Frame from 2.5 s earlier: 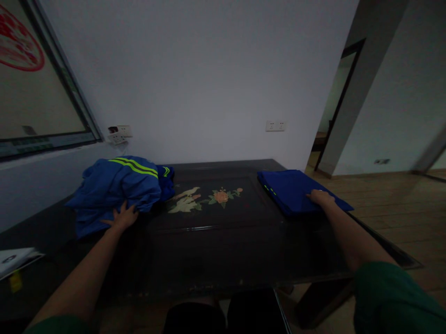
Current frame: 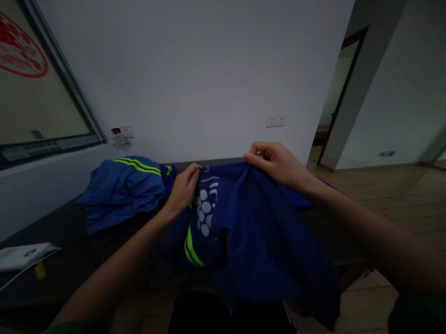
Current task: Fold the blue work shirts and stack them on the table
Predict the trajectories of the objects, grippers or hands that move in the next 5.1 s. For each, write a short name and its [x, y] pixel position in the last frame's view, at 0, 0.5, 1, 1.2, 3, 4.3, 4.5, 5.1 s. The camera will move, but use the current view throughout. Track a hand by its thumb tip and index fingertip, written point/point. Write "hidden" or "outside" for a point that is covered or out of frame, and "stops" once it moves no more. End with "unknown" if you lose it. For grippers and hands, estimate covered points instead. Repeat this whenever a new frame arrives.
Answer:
dark blue work shirt with white logo: [240, 227] [205, 164] [206, 133] [205, 188] [106, 218] [108, 210] stops
royal blue work shirt with grey logo: [298, 198] [298, 198] [298, 198] [298, 198] [298, 198] hidden [292, 183] [263, 182]
right hand: [239, 157]/[253, 166] [233, 121]/[242, 123] [224, 19]/[231, 37] [215, 150]/[209, 136] [257, 240]/[252, 235] unknown

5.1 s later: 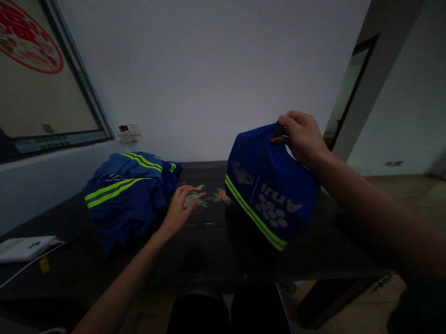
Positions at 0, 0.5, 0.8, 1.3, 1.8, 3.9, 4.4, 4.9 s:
royal blue work shirt with grey logo: [272, 186] [262, 235] [246, 221] [227, 161] [273, 182] [229, 226] [210, 229] [153, 199]
left hand: [196, 200]/[198, 190] [226, 227]/[233, 231] [198, 188]/[199, 200] [192, 103]/[185, 123] [202, 133]/[195, 150] unknown
right hand: [277, 116]/[282, 123] [248, 156]/[254, 168] [284, 128]/[291, 143] [280, 87]/[298, 88] [285, 77]/[297, 86] [202, 36]/[206, 41] [256, 85]/[258, 88] [222, 175]/[225, 178]

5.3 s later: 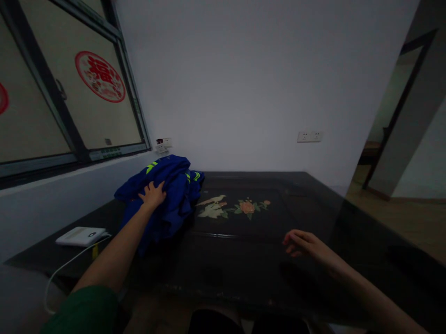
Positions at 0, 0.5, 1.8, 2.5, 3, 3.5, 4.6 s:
royal blue work shirt with grey logo: [162, 193] [159, 202] stops
left hand: [165, 192]/[163, 183] [248, 227]/[251, 232] [250, 228]/[246, 236] stops
right hand: [287, 234]/[285, 243] [251, 225]/[250, 231] [247, 239]/[249, 248] stops

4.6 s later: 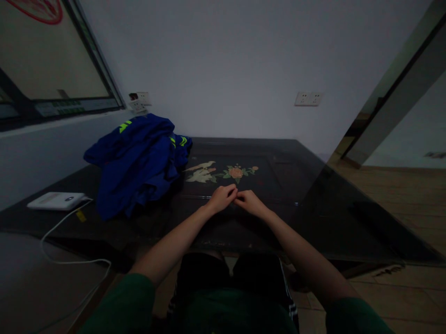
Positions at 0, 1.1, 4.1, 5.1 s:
royal blue work shirt with grey logo: [136, 162] [140, 160] hidden [246, 195]
left hand: [237, 191]/[232, 198] [118, 173]/[111, 166] unknown
right hand: [234, 201]/[234, 205] [230, 205]/[233, 210] [281, 191]/[278, 167] [257, 182]/[251, 173]

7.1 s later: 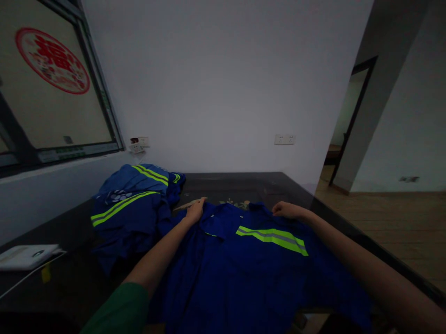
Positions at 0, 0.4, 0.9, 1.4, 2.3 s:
royal blue work shirt with grey logo: [244, 264] [242, 249] [218, 190] [237, 241] [234, 291]
right hand: [273, 216]/[276, 218] [270, 193]/[269, 196] [349, 93]/[332, 108] [302, 168]/[295, 169] [278, 260]/[274, 255]

